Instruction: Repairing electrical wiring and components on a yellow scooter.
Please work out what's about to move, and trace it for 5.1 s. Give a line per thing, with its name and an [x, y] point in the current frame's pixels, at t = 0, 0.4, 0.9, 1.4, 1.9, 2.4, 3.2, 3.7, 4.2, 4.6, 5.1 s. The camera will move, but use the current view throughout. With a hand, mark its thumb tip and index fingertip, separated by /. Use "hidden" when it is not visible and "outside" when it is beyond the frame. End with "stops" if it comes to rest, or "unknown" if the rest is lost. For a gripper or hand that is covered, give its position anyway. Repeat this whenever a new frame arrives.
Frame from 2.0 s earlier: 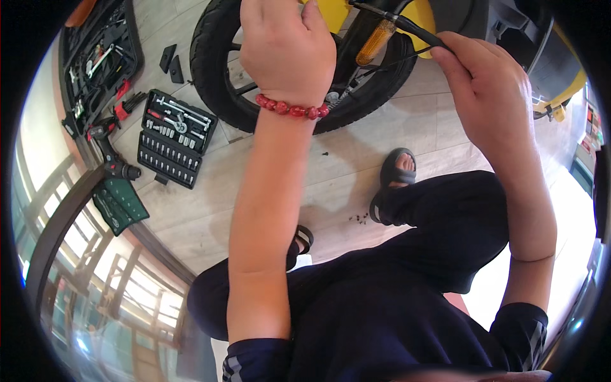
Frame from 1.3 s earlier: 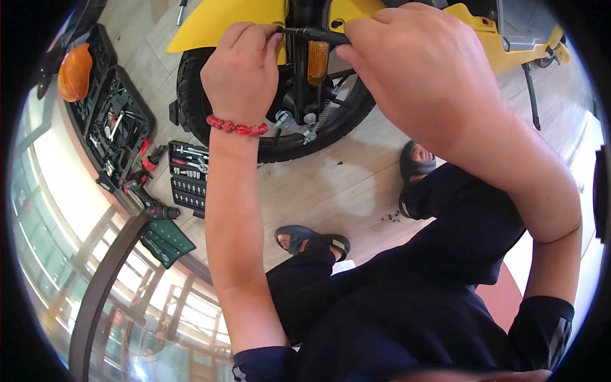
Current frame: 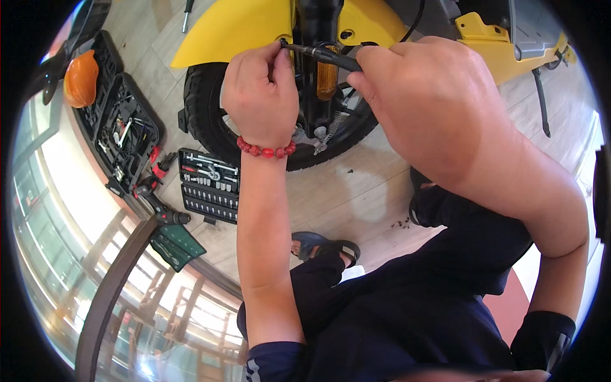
black L-shaped socket wrench with screwdriver bit: [344, 61] [343, 62] [351, 49] [352, 42] [359, 42] [354, 46] [343, 60] [336, 59] [331, 58] [350, 60] [344, 78]
left hand: [282, 51]/[278, 48] [298, 75]/[311, 75] [311, 47]/[334, 36] [319, 34]/[343, 36] [326, 38]/[358, 48] [270, 45]/[271, 51] [269, 53]/[270, 60] [272, 51]/[268, 62] [274, 55]/[277, 56] [347, 73]/[374, 74] [344, 59]/[354, 55]
right hand: [364, 82]/[389, 83] [360, 76]/[390, 84] [373, 64]/[395, 61] [382, 66]/[378, 39] [399, 69]/[401, 53] [395, 77]/[395, 62] [388, 93]/[382, 79] [372, 90]/[383, 84] [370, 91]/[381, 81] [372, 76]/[380, 96] [335, 107]/[396, 73]

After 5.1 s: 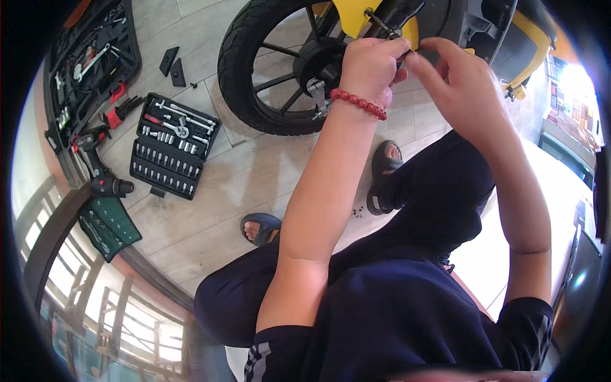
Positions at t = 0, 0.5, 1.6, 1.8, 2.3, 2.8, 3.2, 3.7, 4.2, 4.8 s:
black L-shaped socket wrench with screwdriver bit: [405, 52] [421, 47] [418, 48] [421, 46] [419, 48] [421, 46] [422, 47] [418, 44] [419, 43] [424, 39]
left hand: [406, 41]/[408, 43] [413, 30]/[417, 35] [412, 29]/[414, 36] [415, 25]/[422, 35] [415, 23]/[416, 30] [416, 18]/[421, 28] [409, 19]/[417, 27] [404, 20]/[414, 28] [407, 16]/[415, 24] [402, 13]/[415, 25]
right hand: [413, 62]/[438, 61] [442, 54]/[428, 70] [438, 74]/[443, 56] [459, 60]/[439, 73] [446, 65]/[428, 79] [469, 58]/[442, 66] [442, 81]/[442, 72] [451, 63]/[446, 68] [449, 72]/[437, 83] [462, 61]/[443, 72]

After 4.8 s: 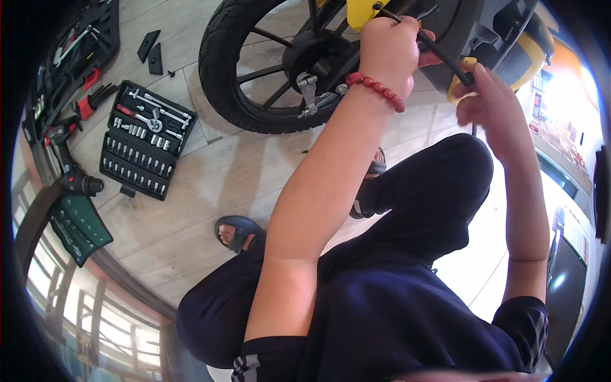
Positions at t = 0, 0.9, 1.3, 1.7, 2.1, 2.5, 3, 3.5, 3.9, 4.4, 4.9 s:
left hand: [411, 14]/[423, 29] [415, 20]/[424, 28] [420, 28]/[419, 29] [420, 16]/[430, 26] [417, 17]/[427, 27] [418, 22]/[425, 30] [413, 17]/[420, 24] [409, 23]/[417, 23] [405, 20]/[414, 23] [406, 12]/[420, 19] [409, 12]/[417, 19]
right hand: [468, 72]/[446, 80] [470, 70]/[448, 82] [461, 75]/[442, 101] [478, 59]/[449, 76] [463, 69]/[442, 90] [441, 94]/[453, 60] [459, 83]/[456, 69] [457, 82]/[457, 62] [465, 76]/[458, 72] [460, 55]/[436, 77] [465, 63]/[448, 85]

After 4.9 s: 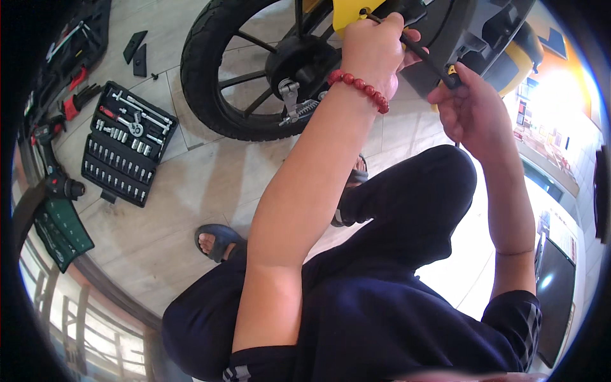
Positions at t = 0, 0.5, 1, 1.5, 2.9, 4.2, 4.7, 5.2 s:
black L-shaped socket wrench with screwdriver bit: [414, 47] [416, 43] [408, 49] [412, 49] [414, 49] [403, 101] [409, 163] [497, 230]
left hand: [396, 18]/[404, 25] [397, 17]/[404, 25] [392, 18]/[398, 26] [393, 13]/[402, 22] [388, 11]/[404, 22] [283, 161]/[279, 156] [351, 256]/[347, 251] [376, 327]/[365, 322]
right hand: [452, 69]/[433, 92] [453, 70]/[433, 92] [429, 94]/[436, 66] [439, 90]/[454, 60] [429, 78]/[438, 67] [455, 107]/[447, 105] [426, 164]/[423, 160] [500, 236]/[497, 239]

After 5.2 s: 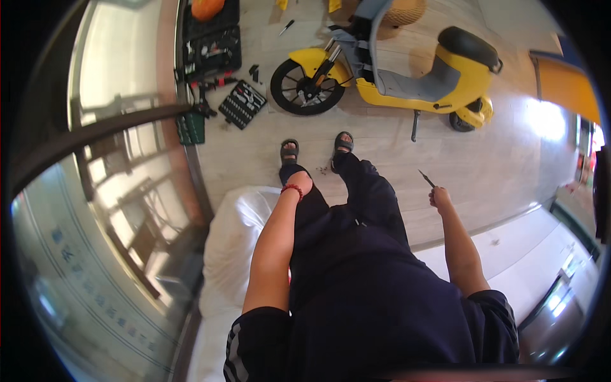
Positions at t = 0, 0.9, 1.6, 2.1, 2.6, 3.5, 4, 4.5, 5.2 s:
black L-shaped socket wrench with screwdriver bit: [430, 182] [422, 243] [410, 252] [463, 235] [497, 222] [522, 165] [552, 75] hidden hidden
left hand: [307, 178]/[306, 181] [367, 150]/[362, 150] [399, 118]/[393, 118] [473, 128]/[473, 125] [478, 149]/[474, 149] [487, 112]/[482, 110] [494, 111]/[489, 106] [478, 57]/[474, 55] unknown
right hand: [433, 188]/[431, 191] [416, 245]/[413, 246] [407, 255]/[406, 256] [426, 248]/[421, 250] [491, 224]/[489, 225] [517, 167]/[517, 169] [548, 81]/[546, 80] unknown

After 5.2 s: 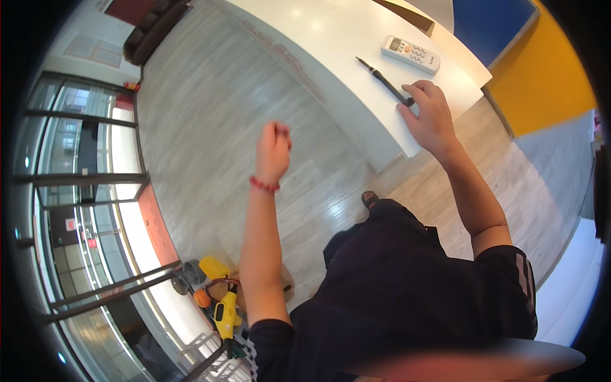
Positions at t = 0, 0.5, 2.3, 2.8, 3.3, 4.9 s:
left hand: [283, 134]/[286, 133] [340, 40]/[342, 38] unknown

